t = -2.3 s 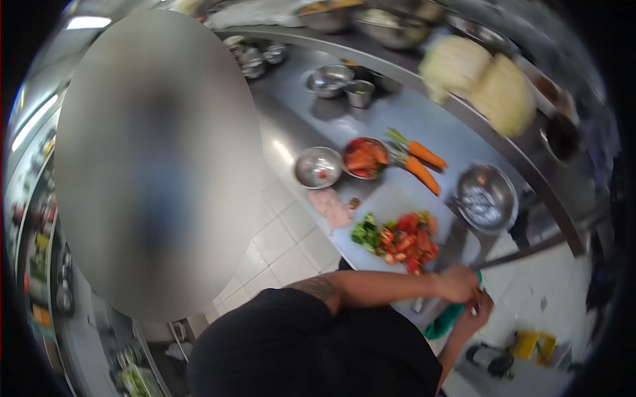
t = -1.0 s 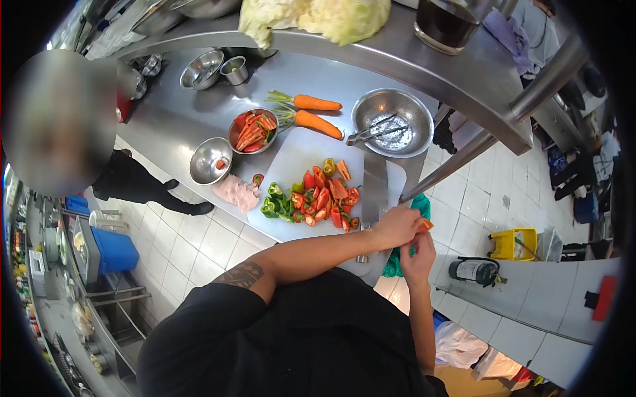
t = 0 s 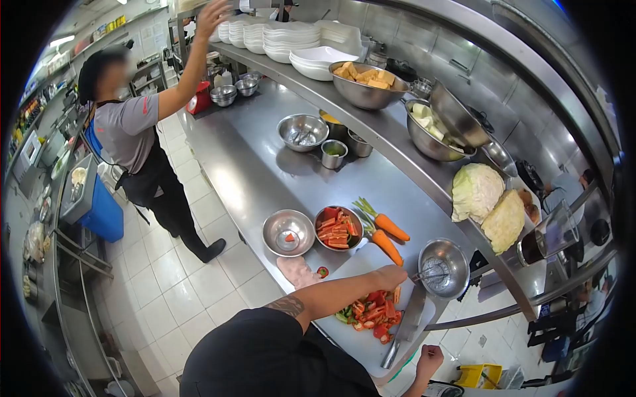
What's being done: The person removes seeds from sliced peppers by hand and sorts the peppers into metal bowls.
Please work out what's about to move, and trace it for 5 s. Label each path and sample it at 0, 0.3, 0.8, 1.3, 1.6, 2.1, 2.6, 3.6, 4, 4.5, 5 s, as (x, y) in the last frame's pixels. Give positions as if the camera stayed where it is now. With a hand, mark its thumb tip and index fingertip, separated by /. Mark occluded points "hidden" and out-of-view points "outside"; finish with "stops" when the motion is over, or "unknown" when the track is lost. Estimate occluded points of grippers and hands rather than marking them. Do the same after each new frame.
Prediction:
yellow-green pepper slice: (427, 302) (415, 298) (429, 327) (438, 348) (445, 345) (390, 245) (343, 230) stops
orange-red pepper slice: (396, 295) (396, 295) (396, 295) (396, 295) (396, 295) (396, 295) (396, 297) (433, 363) (447, 372) (451, 369) (457, 371)
left hand: (389, 288)/(394, 285) (413, 297)/(413, 294) (429, 334)/(427, 333) (435, 343)/(432, 342) (439, 340)/(434, 340) (375, 246)/(379, 244) (398, 290)/(400, 285) (432, 360)/(435, 354) (443, 375)/(443, 373) (453, 364)/(457, 362) (424, 358)/(424, 359)
right hand: (425, 348)/(425, 351) (426, 342)/(427, 340) (423, 343)/(430, 339) (435, 351)/(436, 351) (439, 358)/(443, 355) (425, 366)/(425, 373) (432, 342)/(432, 348) (436, 365)/(444, 363) (450, 375)/(456, 371) (451, 371)/(454, 368) (460, 373)/(464, 371)

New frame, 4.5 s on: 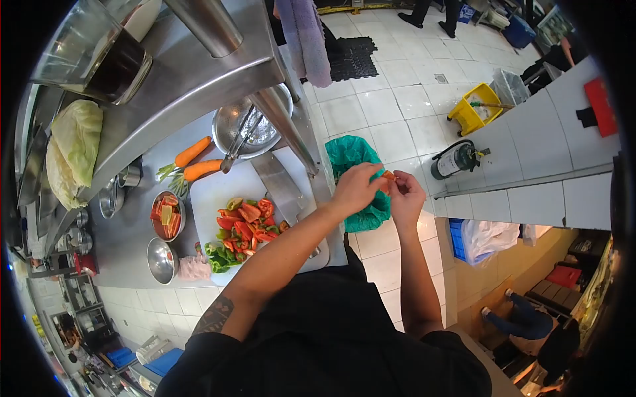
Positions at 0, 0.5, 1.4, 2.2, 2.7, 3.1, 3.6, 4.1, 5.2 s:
orange-red pepper slice: (388, 180) (394, 179) (347, 203) hidden hidden hidden hidden hidden hidden
broad red pepper slice: (249, 212) (249, 212) (249, 212) (251, 211) (293, 194) (241, 188) (154, 228) stops
small green and red pepper bits: hidden hidden hidden hidden hidden hidden hidden (287, 187) (315, 180)
left hand: (377, 177)/(381, 169) (352, 193)/(357, 192) (336, 210)/(337, 206) (187, 222)/(182, 216) (284, 200)/(288, 197) (228, 204)/(229, 196) (161, 227)/(153, 222) (224, 220)/(227, 212) (260, 218)/(263, 211)
right hand: (392, 181)/(393, 173) (400, 178)/(403, 171) (367, 204)/(386, 175) (248, 218)/(248, 211) (335, 203)/(337, 200) (353, 211)/(358, 195) (250, 208)/(245, 202) (249, 218)/(241, 209) (274, 192)/(271, 191)

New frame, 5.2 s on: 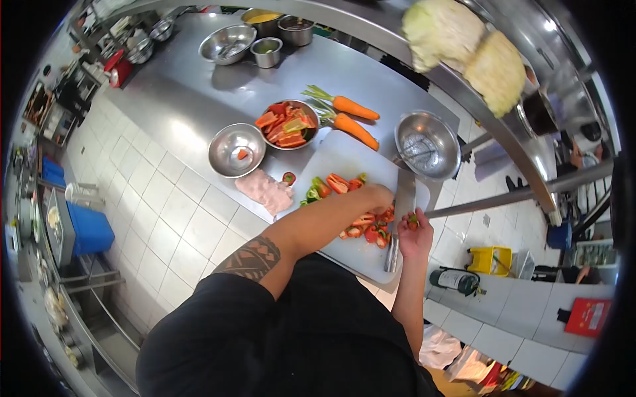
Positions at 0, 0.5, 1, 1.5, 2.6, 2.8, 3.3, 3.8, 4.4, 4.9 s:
small green and red pepper bits: (411, 220) (363, 174) (240, 162) (240, 162) (240, 162) (240, 162) hidden hidden hidden hidden
handful of red pepper bits: hidden hidden hidden hidden hidden hidden (395, 241) (405, 240) (382, 208) (254, 152)
left hand: (368, 211)/(371, 208) (373, 214)/(373, 211) (301, 157)/(306, 151) (320, 211)/(328, 207) (346, 227)/(349, 217) (349, 227)/(357, 219) (352, 189)/(357, 193) (389, 207)/(392, 199) (385, 190)/(394, 206) (228, 131)/(228, 132)
right hand: (419, 211)/(413, 207) (355, 154)/(348, 146) (426, 197)/(425, 189) (350, 239)/(352, 230) (374, 199)/(378, 191) (393, 199)/(397, 194) (394, 245)/(395, 239) (395, 240)/(402, 231) (416, 218)/(416, 210) (381, 232)/(386, 225)

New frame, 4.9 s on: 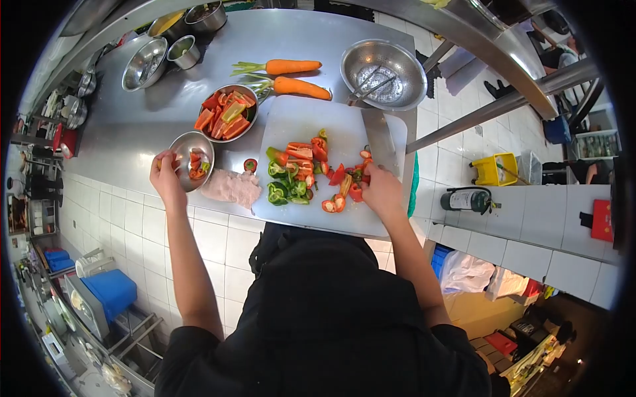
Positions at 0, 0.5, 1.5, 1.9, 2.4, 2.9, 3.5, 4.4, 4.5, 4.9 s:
handful of red and green pepper ends: (366, 179) (387, 177) (334, 152) (196, 155) (180, 166) (195, 164) stops
left hand: (168, 152)/(171, 151) (356, 159)/(357, 145) (335, 134)/(348, 137) (179, 148)/(192, 134) (167, 172)/(169, 155) (174, 155)/(172, 145) (339, 174)/(347, 150) (361, 144)/(362, 140) (358, 154)/(360, 149) (356, 159)/(365, 153)
right hand: (363, 185)/(367, 175) (383, 183)/(385, 169) (372, 140)/(366, 125) (347, 152)/(344, 145) (328, 136)/(327, 128) (246, 135)/(246, 129) (375, 188)/(380, 182) (374, 175)/(381, 157) (368, 176)/(371, 160) (384, 173)/(386, 169)

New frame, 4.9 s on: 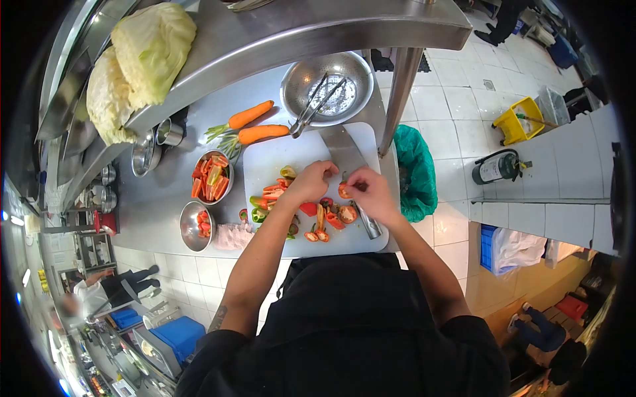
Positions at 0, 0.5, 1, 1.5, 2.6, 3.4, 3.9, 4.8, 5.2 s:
red pepper top with core: (347, 213) (348, 213) (360, 200) (428, 173) (429, 137) (434, 161) (353, 183) (244, 215) (244, 215)
seedy red pepper slice: hidden hidden hidden hidden hidden (316, 219) (316, 219) (385, 193) (407, 177)
left hand: (324, 182)/(333, 172) (342, 212)/(344, 202) (353, 208)/(351, 198) (431, 180)/(427, 175) (436, 139)/(428, 134) (432, 162)/(422, 166) (235, 219)/(229, 214) (376, 193)/(382, 190) (403, 179)/(401, 169)
right hand: (348, 190)/(349, 186) (396, 182)/(397, 175) (364, 208)/(361, 190) (436, 200)/(457, 178) (435, 168)/(450, 143) (444, 169)/(444, 160) (369, 212)/(372, 205) (388, 209)/(403, 198) (418, 192)/(430, 174)

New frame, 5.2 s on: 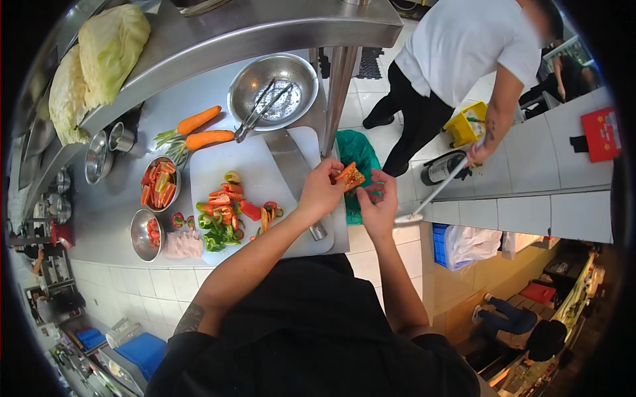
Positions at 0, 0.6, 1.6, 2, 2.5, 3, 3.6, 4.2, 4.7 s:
seedy red pepper slice: (349, 178) (365, 165) (362, 160) (363, 168) (369, 151) (374, 152) (370, 154) (371, 155) (374, 160)
left hand: (344, 180)/(342, 170) (361, 164)/(356, 153) (359, 159)/(356, 156) (362, 161)/(359, 160) (362, 153)/(362, 149) (368, 154)/(369, 147) (365, 157)/(368, 149) (367, 156)/(370, 149) (375, 158)/(376, 152)
right hand: (359, 192)/(372, 173) (366, 179)/(374, 160) (372, 166)/(374, 154) (383, 171)/(381, 164) (375, 174)/(383, 156) (372, 169)/(373, 162) (379, 171)/(378, 166) (374, 168)/(373, 161) (368, 168)/(371, 165)

